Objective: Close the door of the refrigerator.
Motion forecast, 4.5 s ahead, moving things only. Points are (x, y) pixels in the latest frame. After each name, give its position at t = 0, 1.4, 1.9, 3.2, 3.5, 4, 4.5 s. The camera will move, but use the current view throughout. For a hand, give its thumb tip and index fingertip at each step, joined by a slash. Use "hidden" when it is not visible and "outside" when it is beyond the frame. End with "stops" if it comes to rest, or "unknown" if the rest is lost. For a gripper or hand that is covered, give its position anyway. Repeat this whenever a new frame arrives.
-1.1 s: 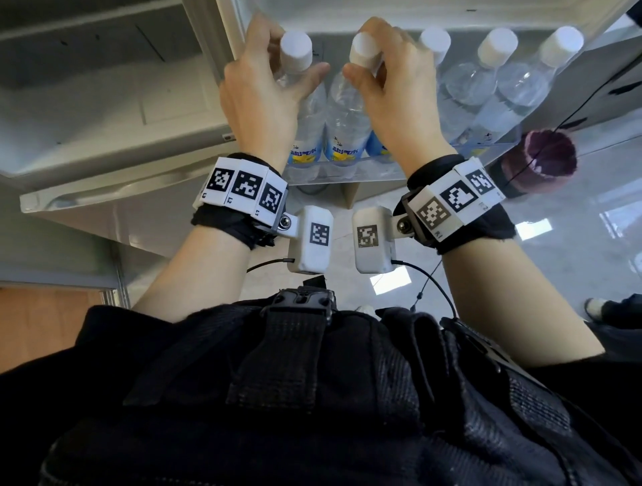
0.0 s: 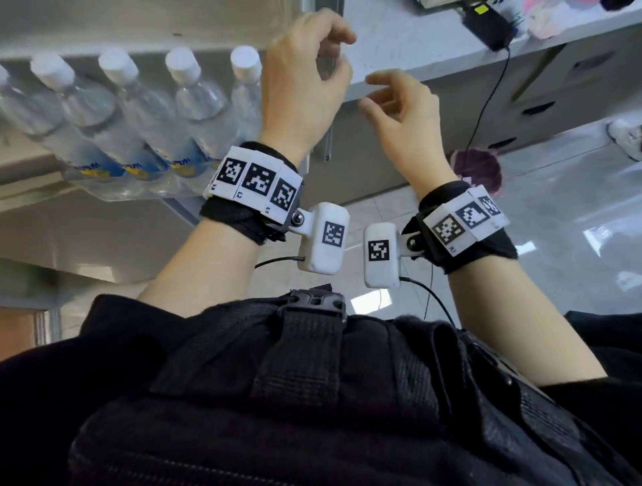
grey refrigerator door: (160, 70) (227, 172) (1, 298) outside outside outside outside
left hand: (334, 57)/(347, 40) (243, 159)/(198, 156) outside outside outside outside outside
right hand: (367, 98)/(367, 81) (292, 168)/(292, 151) (29, 404)/(41, 382) outside outside outside outside

